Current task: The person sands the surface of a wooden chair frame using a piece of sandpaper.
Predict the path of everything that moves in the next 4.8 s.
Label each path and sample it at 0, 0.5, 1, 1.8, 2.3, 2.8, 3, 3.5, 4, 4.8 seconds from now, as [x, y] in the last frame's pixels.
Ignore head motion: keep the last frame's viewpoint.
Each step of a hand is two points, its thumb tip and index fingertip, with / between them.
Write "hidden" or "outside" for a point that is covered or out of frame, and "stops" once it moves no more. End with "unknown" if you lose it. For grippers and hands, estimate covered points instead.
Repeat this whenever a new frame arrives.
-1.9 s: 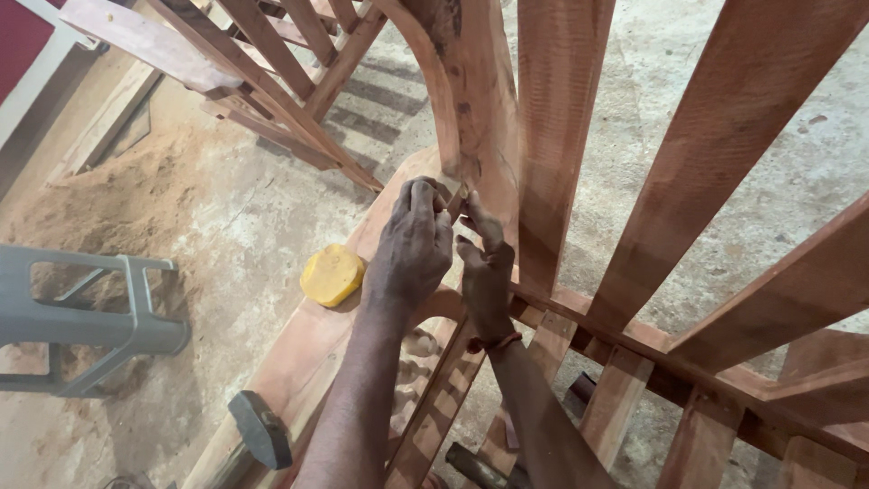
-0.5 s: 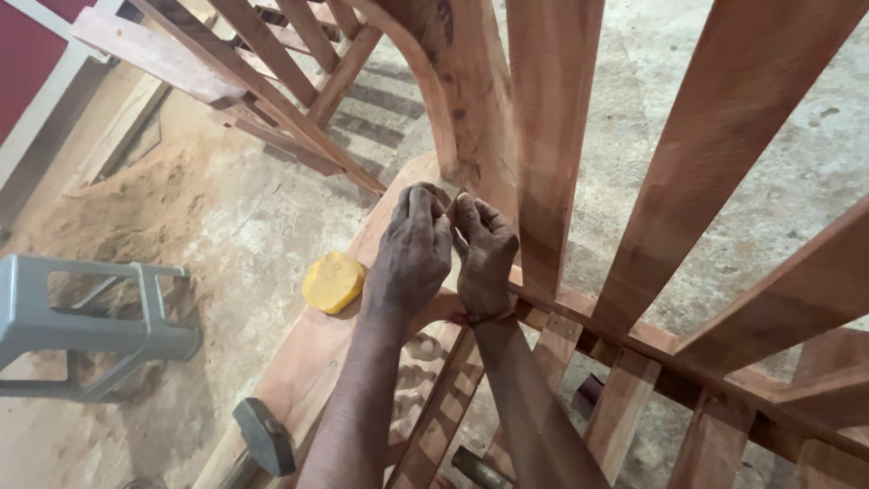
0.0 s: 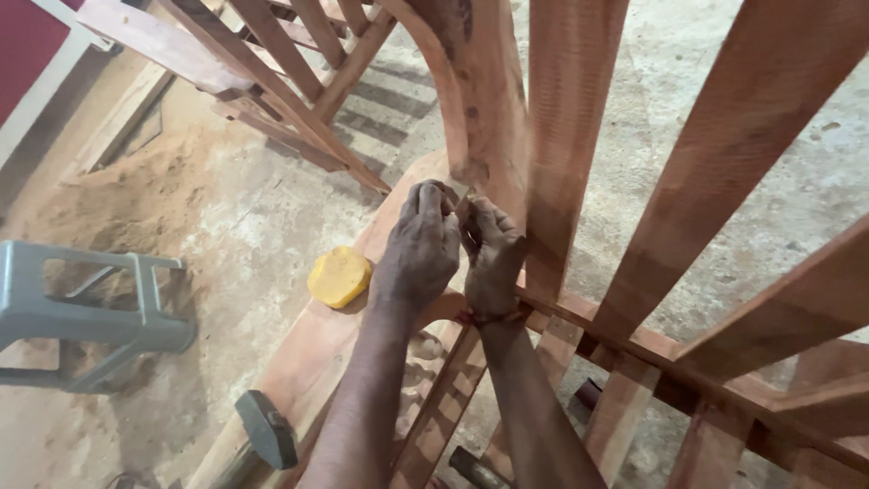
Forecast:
right hand: [487, 198]/[469, 201] [482, 197]/[469, 197] [488, 195]/[467, 199] [470, 230]/[483, 202] [464, 245]/[498, 188] [494, 211]/[492, 172] [506, 125]/[512, 95] [498, 119]/[524, 83] [522, 129]/[528, 113] [523, 117]/[540, 100]

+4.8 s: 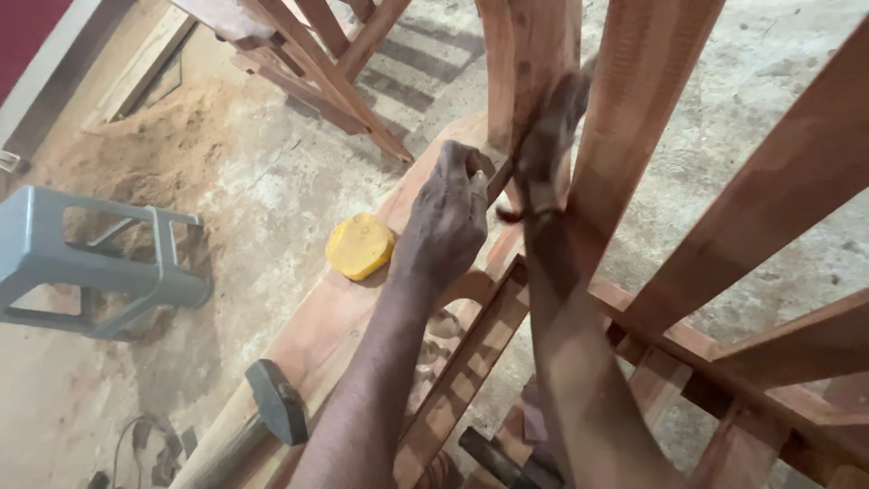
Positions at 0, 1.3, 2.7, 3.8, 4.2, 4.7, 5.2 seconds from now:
small bit of yellow wax: hidden hidden [487, 194] [504, 197] stops
left hand: [483, 178]/[477, 164] [484, 173]/[481, 160] [481, 192]/[479, 183] [497, 189]/[490, 193] [496, 186]/[489, 193] [498, 184]/[489, 185] [499, 184]/[491, 186]
right hand: [574, 79]/[590, 61] [584, 61]/[586, 47] [497, 201]/[488, 186] [514, 209]/[506, 194] [520, 210]/[510, 198] [521, 178]/[519, 168] [522, 178]/[519, 168]

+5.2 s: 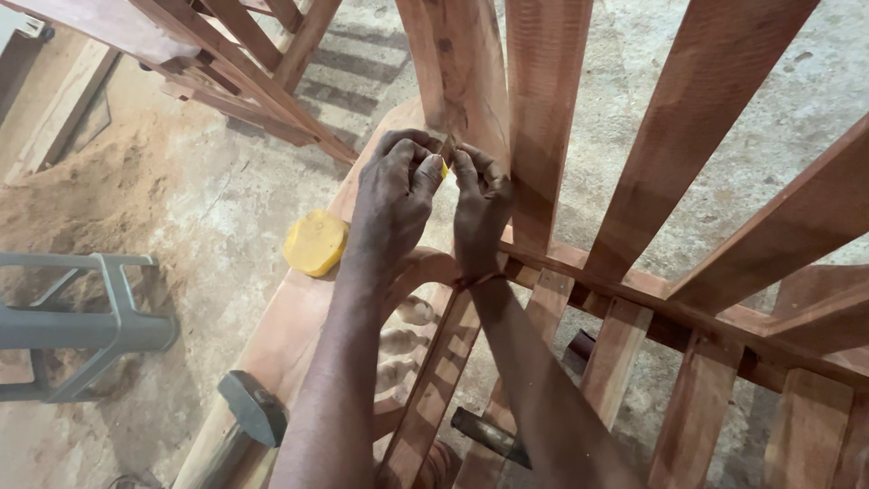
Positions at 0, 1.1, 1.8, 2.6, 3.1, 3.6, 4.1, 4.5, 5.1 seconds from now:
small brown sandpaper strip: [447, 148] [445, 149] [444, 151] [443, 151] [443, 152] [443, 152] [444, 158] [443, 160] [437, 174]
left hand: [436, 160]/[430, 164] [433, 157]/[426, 162] [433, 159]/[427, 162] [433, 159]/[426, 162] [431, 155]/[425, 159] [430, 152]/[425, 151] [430, 153]/[424, 154] [429, 150]/[424, 154] [422, 153]/[418, 148]
right hand: [462, 156]/[459, 148] [462, 180]/[459, 149] [444, 194]/[456, 153] [446, 206]/[455, 152] [430, 211]/[447, 153] [458, 201]/[462, 152] [450, 203]/[449, 155] [452, 217]/[448, 169] [458, 62]/[466, 30]

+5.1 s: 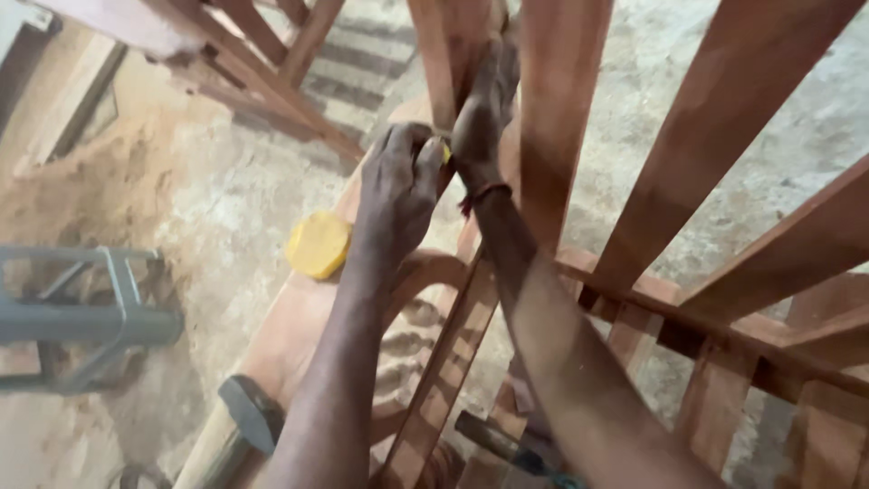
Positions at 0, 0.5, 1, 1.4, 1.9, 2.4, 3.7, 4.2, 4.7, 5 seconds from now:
right hand: [470, 54]/[479, 20] [474, 57]/[489, 27] [503, 145]/[503, 138] [484, 14]/outside [507, 49]/[514, 34] [495, 65]/[508, 34] [502, 176]/[498, 146] [459, 206]/[463, 160] [457, 200]/[457, 144] [432, 204]/[447, 153]

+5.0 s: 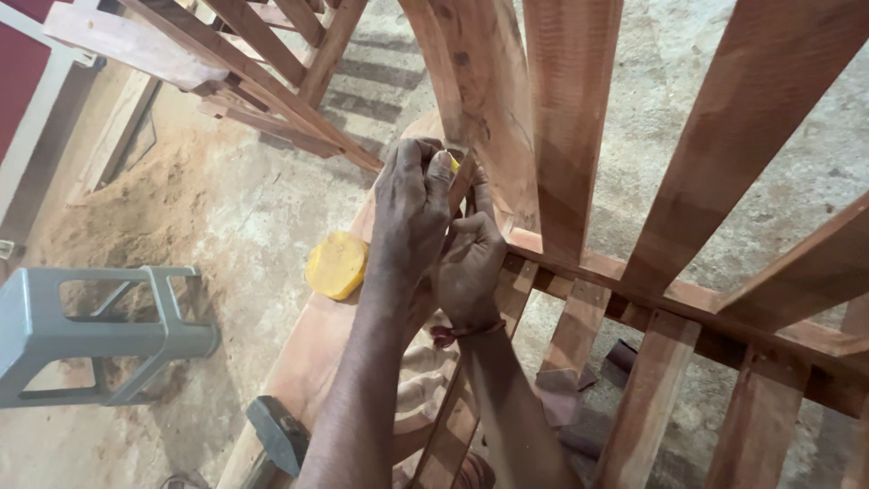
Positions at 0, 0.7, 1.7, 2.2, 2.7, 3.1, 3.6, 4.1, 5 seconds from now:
right hand: [442, 223]/[455, 170] [478, 217]/[475, 171] [473, 217]/[472, 163] [471, 220]/[470, 162] [485, 217]/[474, 165] [473, 228]/[467, 170] [479, 222]/[479, 168] [484, 214]/[479, 170] [483, 233]/[474, 172]

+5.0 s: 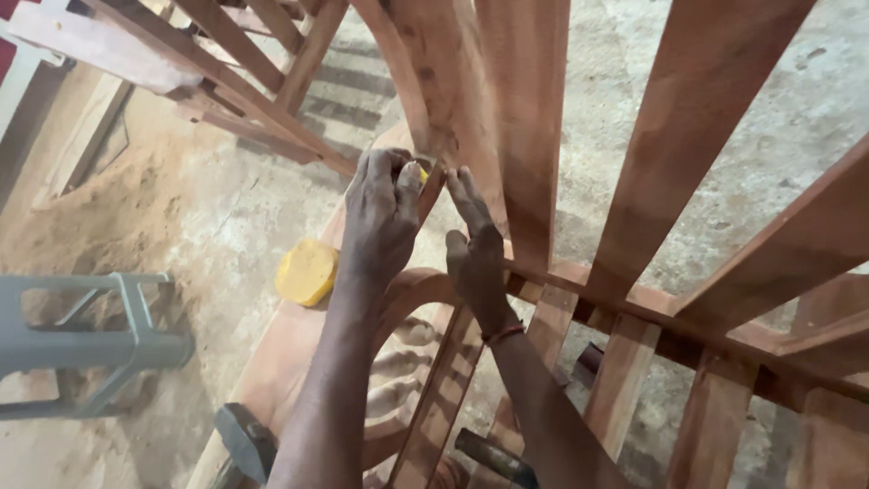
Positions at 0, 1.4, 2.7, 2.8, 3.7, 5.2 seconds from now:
small brown sandpaper strip: [430, 190] [430, 190] [430, 191] [431, 192] [426, 184] [412, 189]
small bit of yellow wax: [422, 174] [422, 178] [422, 180] [423, 178] [414, 171] [399, 164]
left hand: [411, 167]/[404, 163] [412, 168]/[405, 168] [413, 170]/[406, 168] [414, 171]/[408, 169] [405, 167]/[397, 163] [389, 160]/[381, 158]
right hand: [461, 238]/[452, 180] [474, 223]/[453, 179] [473, 230]/[449, 176] [477, 229]/[448, 174] [465, 60]/[463, 25] [471, 89]/[485, 58]

